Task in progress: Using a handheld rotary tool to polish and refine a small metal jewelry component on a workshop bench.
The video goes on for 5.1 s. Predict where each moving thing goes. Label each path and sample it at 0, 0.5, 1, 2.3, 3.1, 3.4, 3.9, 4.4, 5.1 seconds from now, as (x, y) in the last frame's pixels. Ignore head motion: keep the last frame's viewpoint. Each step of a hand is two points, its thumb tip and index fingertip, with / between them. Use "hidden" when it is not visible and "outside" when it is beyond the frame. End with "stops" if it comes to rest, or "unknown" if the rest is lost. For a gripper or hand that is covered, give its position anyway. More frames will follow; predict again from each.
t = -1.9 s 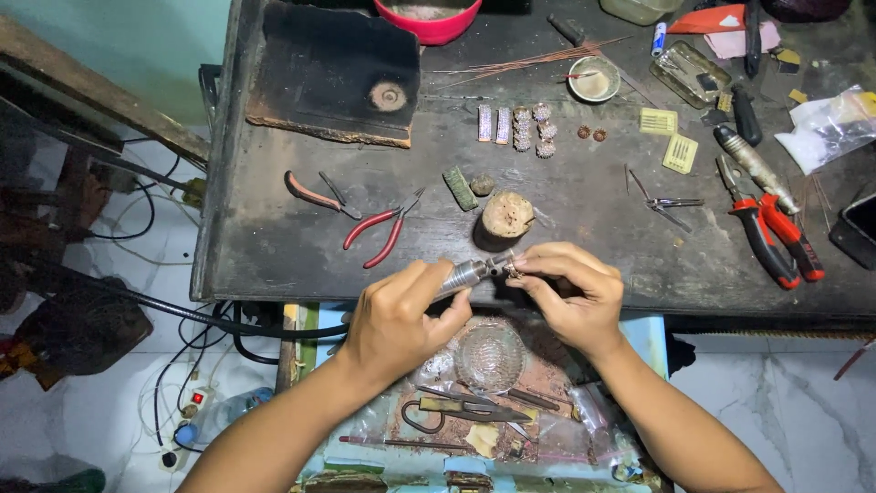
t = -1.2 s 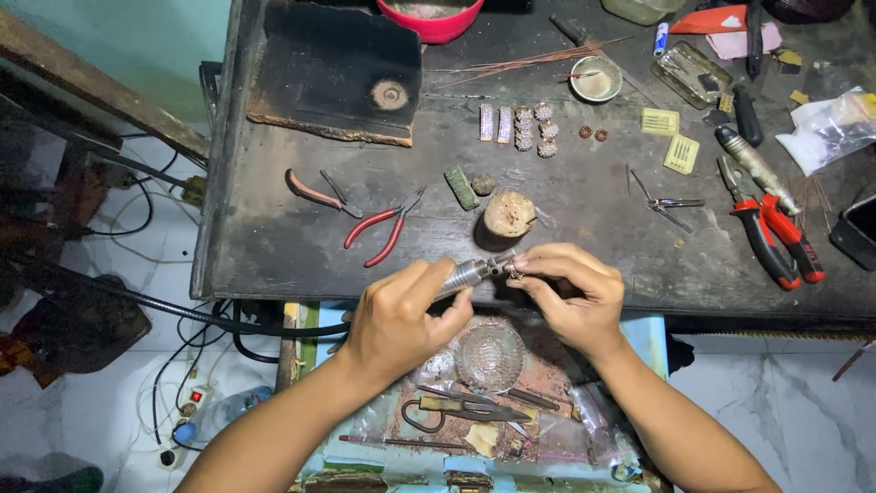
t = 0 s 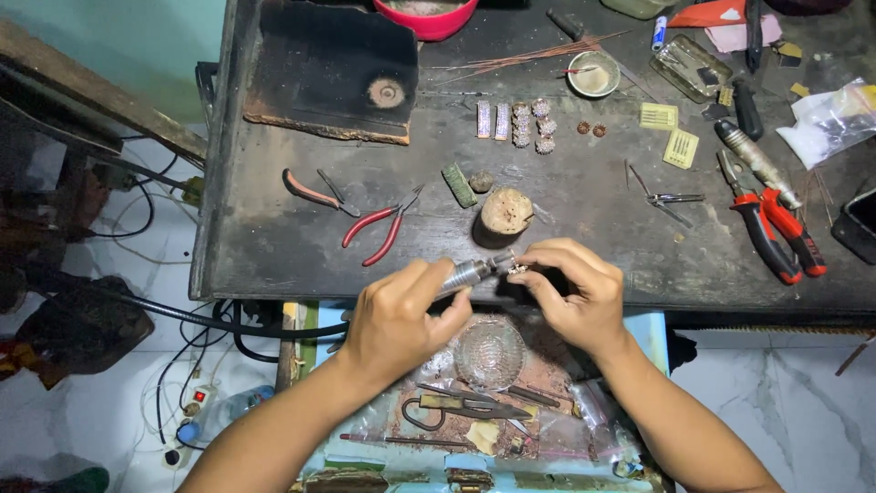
silver rotary tool handpiece: (463, 275) (467, 282) (466, 282) (459, 273) (462, 279) (440, 264) (448, 269) (463, 281) (462, 276)
left hand: (465, 290)/(454, 275) (468, 295)/(458, 279) (468, 295)/(457, 277) (460, 285)/(450, 272) (468, 291)/(457, 276) (453, 273)/(440, 259) (459, 277)/(447, 264) (467, 292)/(456, 278) (466, 287)/(455, 273)
right hand: (515, 264)/(520, 261) (513, 264)/(520, 260) (514, 264)/(520, 260) (514, 266)/(519, 265) (515, 265)/(522, 264) (532, 270)/(539, 254) (545, 267)/(557, 255) (533, 270)/(540, 266) (538, 269)/(544, 266)

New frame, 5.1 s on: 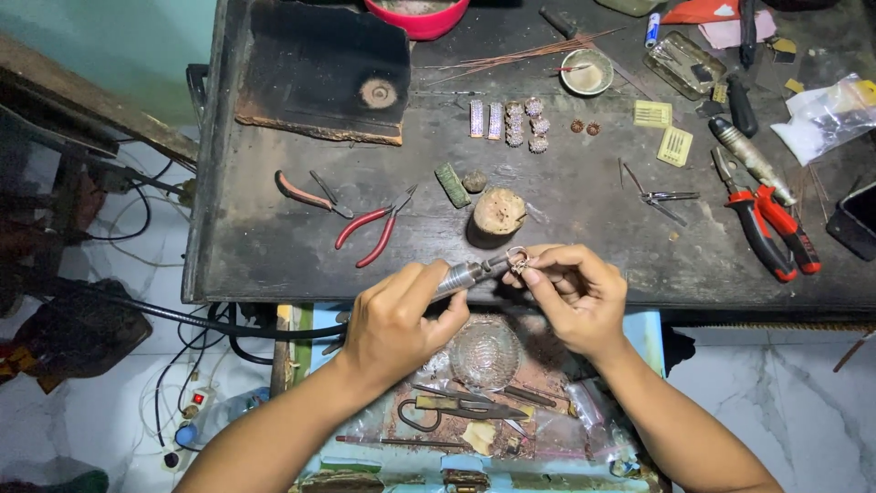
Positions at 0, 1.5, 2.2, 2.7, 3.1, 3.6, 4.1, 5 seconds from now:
silver rotary tool handpiece: (456, 278) (417, 238) stops
ornate metal ring: (519, 260) (564, 215) (526, 104) (509, 96) stops
left hand: (460, 288)/(449, 274) (430, 248)/(419, 235) (426, 244)/(415, 230) stops
right hand: (533, 270)/(539, 267) (564, 226)/(578, 213) (530, 100)/(533, 86) (508, 99)/(510, 86) (510, 102)/(513, 86) (517, 89)/(520, 79) (514, 156)/(517, 129) (517, 145)/(522, 130)

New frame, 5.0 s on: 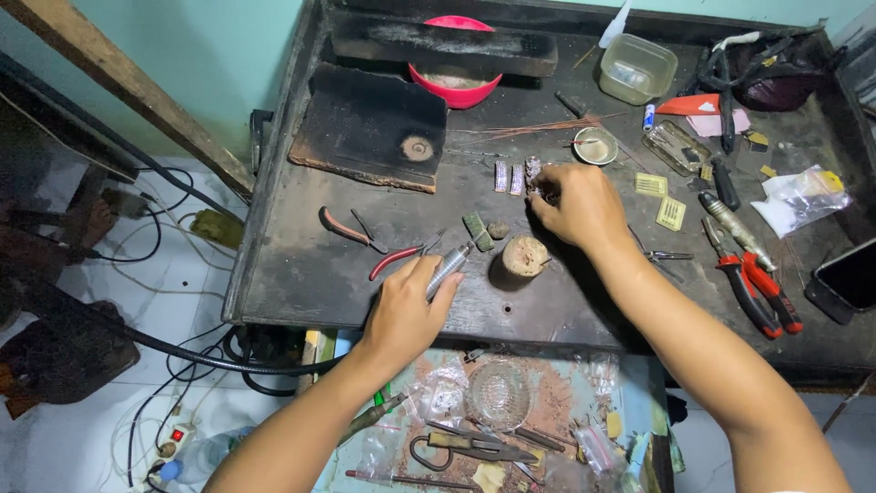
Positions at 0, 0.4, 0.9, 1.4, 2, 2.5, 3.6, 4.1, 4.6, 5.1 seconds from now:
silver rotary tool handpiece: (446, 270) (446, 271) (445, 271) (444, 270) (452, 277) (479, 303) (488, 308) (489, 306) stops
ornate metal ring: (534, 194) (533, 194) (533, 195) (534, 198) (568, 257) (545, 279) (541, 286) stops
left hand: (458, 277)/(447, 269) (458, 278)/(446, 269) (456, 277)/(446, 269) (457, 278)/(446, 270) (468, 284)/(458, 271) (490, 314)/(486, 295) (493, 323)/(484, 298) (489, 320)/(481, 298) stops
right hand: (537, 201)/(541, 188) (534, 201)/(536, 183) (536, 204)/(533, 181) (535, 211)/(537, 189) (565, 265)/(576, 255) (545, 289)/(560, 276) (538, 287)/(550, 289) stops

